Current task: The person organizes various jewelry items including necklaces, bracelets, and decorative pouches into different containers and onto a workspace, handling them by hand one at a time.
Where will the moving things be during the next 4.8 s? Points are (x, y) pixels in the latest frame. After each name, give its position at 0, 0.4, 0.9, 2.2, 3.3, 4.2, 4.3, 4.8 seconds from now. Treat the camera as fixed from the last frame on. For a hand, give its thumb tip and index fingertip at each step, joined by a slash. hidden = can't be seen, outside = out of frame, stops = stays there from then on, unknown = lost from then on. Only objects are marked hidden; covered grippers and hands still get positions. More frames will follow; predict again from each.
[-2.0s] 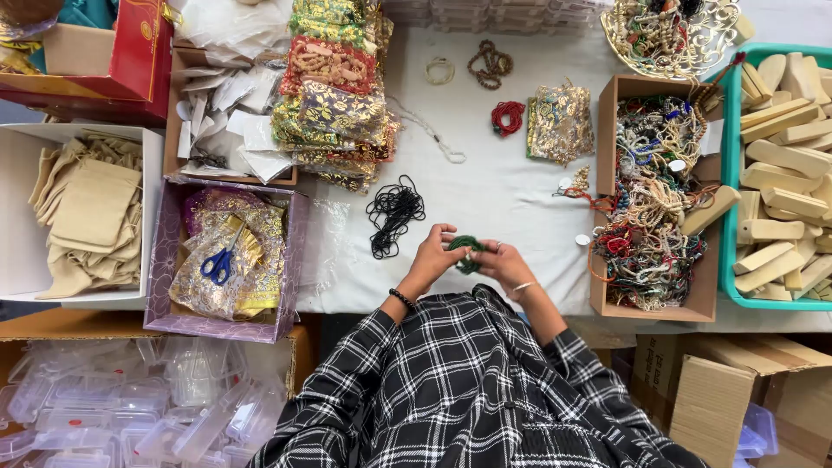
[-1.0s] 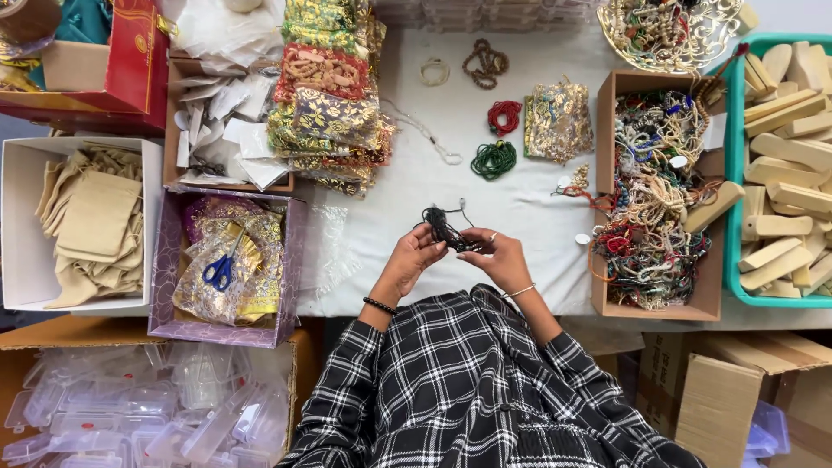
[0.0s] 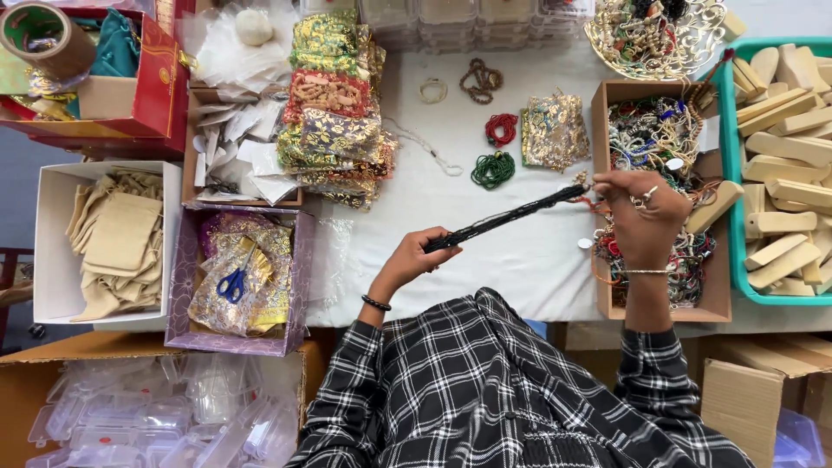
black multi-strand bead necklace: (504, 217) (477, 244) (483, 219) (513, 227) (481, 229) (478, 232) (474, 227) (472, 235)
left hand: (457, 252)/(453, 251) (412, 236)/(413, 234) (399, 209)/(402, 207) (391, 229)/(392, 230) (370, 233)/(371, 232) (525, 265)/(533, 283) (520, 266)/(528, 281) (480, 278)/(490, 280)
right hand: (602, 180)/(602, 175) (549, 233)/(555, 228) (573, 218)/(575, 215) (631, 219)/(626, 214) (582, 222)/(584, 219) (542, 268)/(541, 263) (554, 259)/(546, 254) (525, 256)/(536, 258)

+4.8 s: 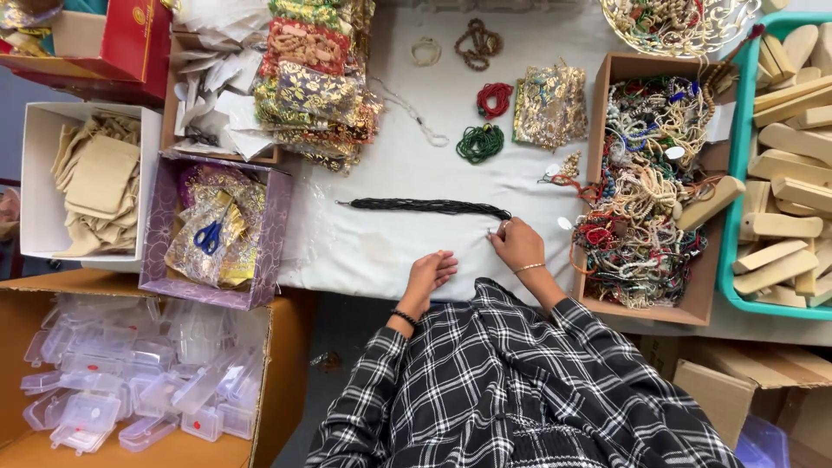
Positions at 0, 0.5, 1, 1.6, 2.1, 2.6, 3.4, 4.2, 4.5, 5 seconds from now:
black multi-strand bead necklace: (435, 205) (421, 198) (423, 198) (421, 196) (421, 193) (408, 197) (412, 195) (418, 197) (421, 202) (437, 205)
left hand: (440, 250)/(452, 254) (378, 247)/(393, 245) (346, 248)/(360, 246) (344, 251)/(358, 250) (334, 255)/(349, 252) (340, 262)/(351, 256) (342, 241)/(345, 231) (360, 210)/(360, 208) (397, 257)/(397, 256) (417, 247)/(436, 220)
right hand: (489, 234)/(500, 237) (493, 211)/(495, 210) (485, 226)/(490, 226) (486, 222)/(477, 214) (474, 211)/(480, 200) (468, 221)/(460, 221) (464, 217)/(457, 217) (460, 223)/(456, 215) (431, 231)/(441, 217) (407, 262)/(416, 260)

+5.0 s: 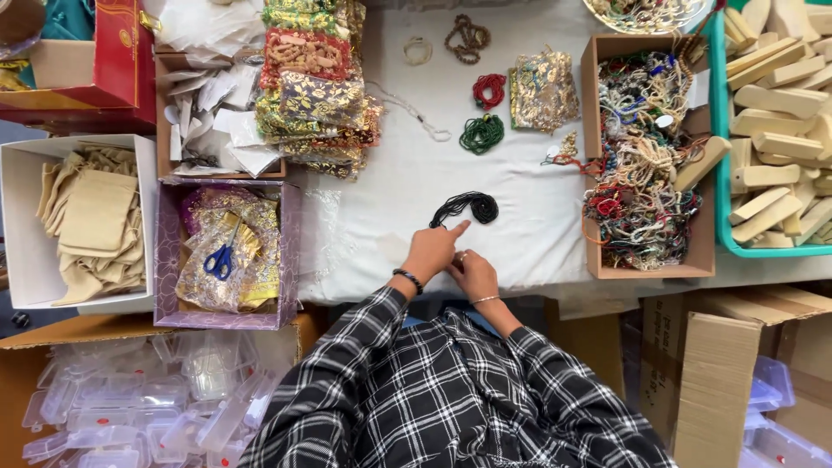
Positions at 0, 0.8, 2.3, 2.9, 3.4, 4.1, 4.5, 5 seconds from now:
black multi-strand bead necklace: (471, 204) (488, 209) (403, 150) stops
thin white bead necklace: (415, 113) (415, 113) (415, 113) (451, 214) (538, 201) (506, 183) (491, 138) (449, 82)
left hand: (453, 249)/(468, 219) (411, 281)/(410, 266) (325, 379)/(324, 378) (440, 187)/(453, 195) (476, 200)/(480, 190) (497, 163)/(499, 184) (475, 126)/(495, 113) (453, 103)/(455, 92)
right hand: (446, 265)/(453, 262) (529, 186)/(529, 186) (433, 148)/(437, 136) (481, 226)/(479, 240) (546, 197)/(532, 178) (526, 163)/(522, 151) (534, 140)/(531, 136) (539, 170)/(537, 161)

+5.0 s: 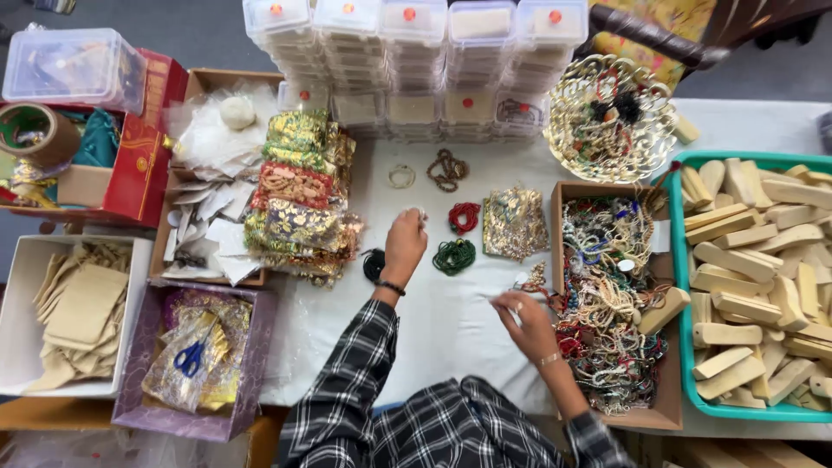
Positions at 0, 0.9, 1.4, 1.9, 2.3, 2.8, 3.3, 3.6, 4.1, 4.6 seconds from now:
black multi-strand bead necklace: (373, 265) (373, 265) (385, 261) (383, 243) stops
cream pearl rope necklace: hidden hidden hidden (627, 308) (708, 315) outside (547, 355) (493, 360) (463, 352) (463, 359)
left hand: (424, 235)/(427, 226) (406, 216)/(411, 215) (386, 280)/(386, 242) (443, 289)/(432, 265) (516, 352)/(513, 338) (665, 354)/(669, 334) (527, 366)/(537, 338) (487, 374)/(478, 333) (413, 349)/(426, 339) (417, 333)/(459, 338)
right hand: (494, 314)/(493, 304) (468, 400)/(467, 392) (465, 414)/(464, 407) (616, 317)/(624, 305) (772, 315)/(751, 321) outside (643, 378)/(618, 359) (497, 361)/(489, 353) (508, 352)/(503, 347) (499, 364)/(495, 355)

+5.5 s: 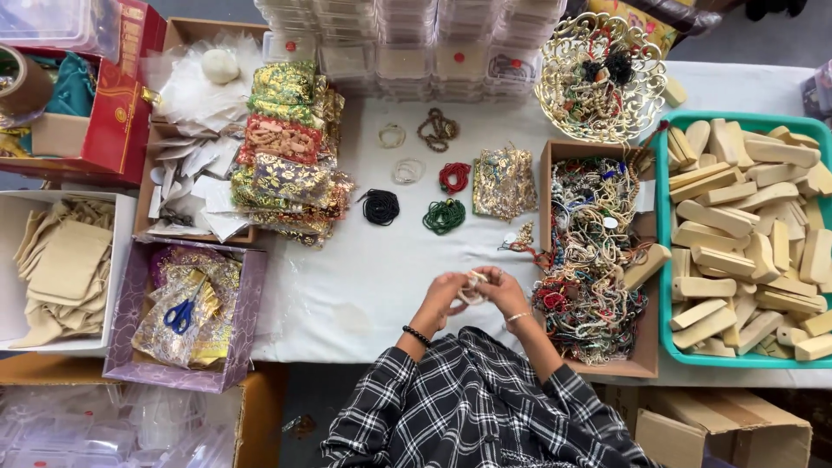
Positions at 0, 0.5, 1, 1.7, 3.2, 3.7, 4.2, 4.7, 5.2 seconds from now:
cream pearl rope necklace: (471, 289) (465, 239) (460, 238) (463, 236) hidden hidden hidden hidden hidden
white and gold organza pouch: (175, 320) (175, 320) (175, 320) (181, 317) (397, 309) (402, 312) (419, 313) (424, 309) (441, 307)
red-orange bead string: (526, 250) (526, 250) (526, 250) (526, 250) (526, 250) (532, 259) (539, 269) (592, 267) (665, 303)
right hand: (478, 284)/(476, 270) (457, 284)/(450, 260) (451, 276)/(447, 248) (462, 253)/(461, 235) (438, 293)/(428, 283) (506, 262)/(513, 231) (509, 274)/(509, 267) (619, 267)/(618, 260) (693, 294)/(693, 285)

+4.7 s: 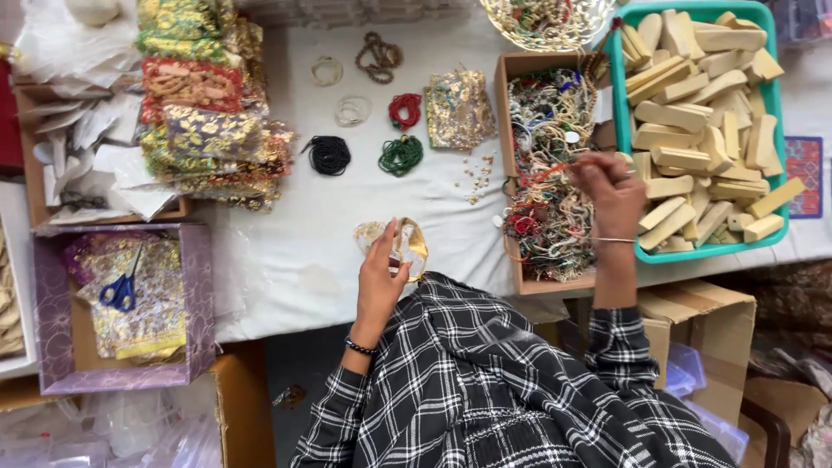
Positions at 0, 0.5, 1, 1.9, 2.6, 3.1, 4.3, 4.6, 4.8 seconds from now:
white and gold organza pouch: (395, 246) (421, 239) (405, 243) (450, 227) (463, 216) (458, 216) (485, 208) stops
red-orange bead string: (559, 172) (634, 194) (427, 243) (435, 232) (448, 221) (447, 218) hidden hidden hidden
thin cream pearl necklace: hidden hidden hidden (583, 170) (611, 177) (593, 207) (532, 218) (550, 200) (545, 203)
left hand: (410, 265)/(393, 217) (412, 271)/(427, 258) (408, 258)/(395, 225) (434, 248)/(418, 210) (449, 240)/(434, 200) (445, 238)/(428, 200) (482, 237)/(471, 191) stops
right hand: (588, 164)/(586, 157) (660, 179)/(659, 169) (463, 242)/(453, 235) (585, 172)/(591, 167) (647, 184)/(649, 177) (689, 203)/(689, 200) (553, 224)/(552, 215) (577, 214)/(578, 198) (578, 206)/(581, 190)

